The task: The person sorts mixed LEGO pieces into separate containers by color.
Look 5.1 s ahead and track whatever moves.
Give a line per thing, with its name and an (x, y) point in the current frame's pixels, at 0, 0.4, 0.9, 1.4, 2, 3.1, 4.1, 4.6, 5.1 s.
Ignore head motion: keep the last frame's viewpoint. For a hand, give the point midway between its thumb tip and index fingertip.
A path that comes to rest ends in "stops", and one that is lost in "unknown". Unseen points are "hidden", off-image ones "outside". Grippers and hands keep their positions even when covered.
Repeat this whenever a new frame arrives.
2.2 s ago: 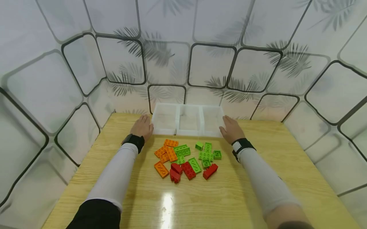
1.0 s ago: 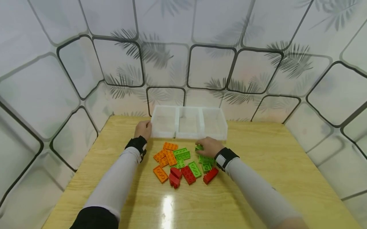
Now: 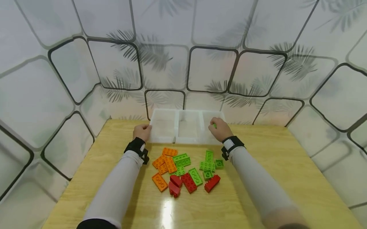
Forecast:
small green square brick: (215, 125) (214, 128) (213, 132) (212, 136) stops
flat green LEGO plate: (183, 163) (183, 163) (183, 163) (183, 163) (183, 163) (184, 159) hidden hidden (208, 133)
right hand: (211, 126) (206, 130) (208, 130) (209, 126) (183, 155) (182, 161) (210, 128) (206, 128) (205, 127)

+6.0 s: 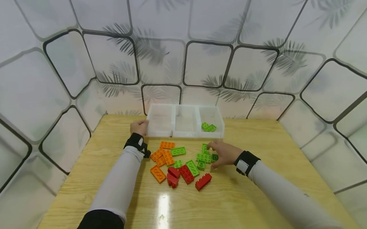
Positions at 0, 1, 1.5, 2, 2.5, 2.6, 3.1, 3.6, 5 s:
small green square brick: (215, 158) (209, 159) (208, 145) (207, 132) (207, 122) stops
flat orange LEGO plate: (161, 162) (161, 162) (161, 162) (161, 162) (161, 162) (161, 162) (161, 162) (161, 162) (173, 144)
right hand: (208, 159) (217, 162) (216, 133) (207, 127) (207, 121) (206, 120) (186, 118) (162, 148) (172, 150)

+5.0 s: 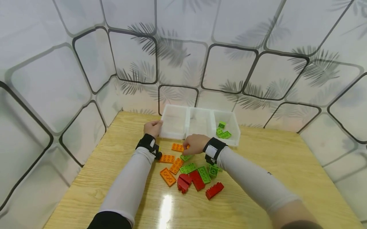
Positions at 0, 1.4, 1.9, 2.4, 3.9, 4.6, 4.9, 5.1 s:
flat orange LEGO plate: (187, 147) hidden (202, 133) stops
long red LEGO brick: (214, 190) (214, 190) (214, 190) (212, 191) (182, 136) (178, 131) (176, 129) (175, 128)
right hand: (185, 153) (191, 129) (195, 149) (206, 192) (181, 140) (167, 128) (168, 128) (169, 125)

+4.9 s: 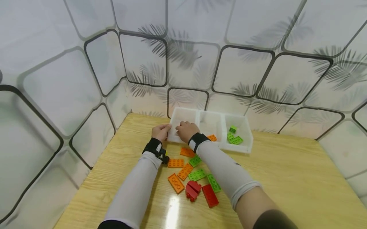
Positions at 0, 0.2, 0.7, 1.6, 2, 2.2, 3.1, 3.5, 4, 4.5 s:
flat orange LEGO plate: (175, 163) (175, 163) (175, 163) (175, 163) (178, 162) (181, 163) (189, 149) hidden hidden hidden
left hand: (171, 125) (171, 125) (171, 125) (171, 137) (182, 165) (184, 166) (193, 150) (211, 133) (213, 132) (215, 133)
right hand: (177, 131) (178, 128) (222, 122) (251, 130) (252, 132) stops

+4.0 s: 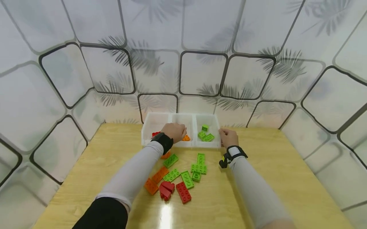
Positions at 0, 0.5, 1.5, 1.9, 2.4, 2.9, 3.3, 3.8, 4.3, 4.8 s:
flat orange LEGO plate: (166, 155) (166, 155) (166, 155) (166, 155) (164, 158) (154, 160) (153, 160) (172, 135) (178, 134) (185, 133)
left hand: (183, 132) (186, 132) (182, 135) (170, 158) (165, 160) (154, 162) (154, 161) (176, 138) (189, 133) (190, 131)

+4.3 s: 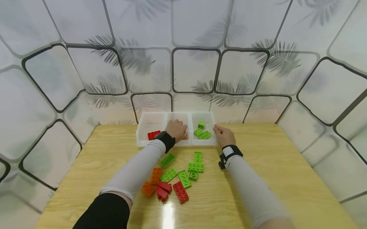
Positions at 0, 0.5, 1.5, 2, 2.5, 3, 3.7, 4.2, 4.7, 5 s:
flat green LEGO plate: (167, 161) (167, 161) (171, 158) hidden hidden hidden (204, 135) stops
left hand: (184, 131) (186, 129) (172, 158) (168, 157) (190, 150) (208, 134) (210, 136) (199, 150) (159, 158) (154, 176)

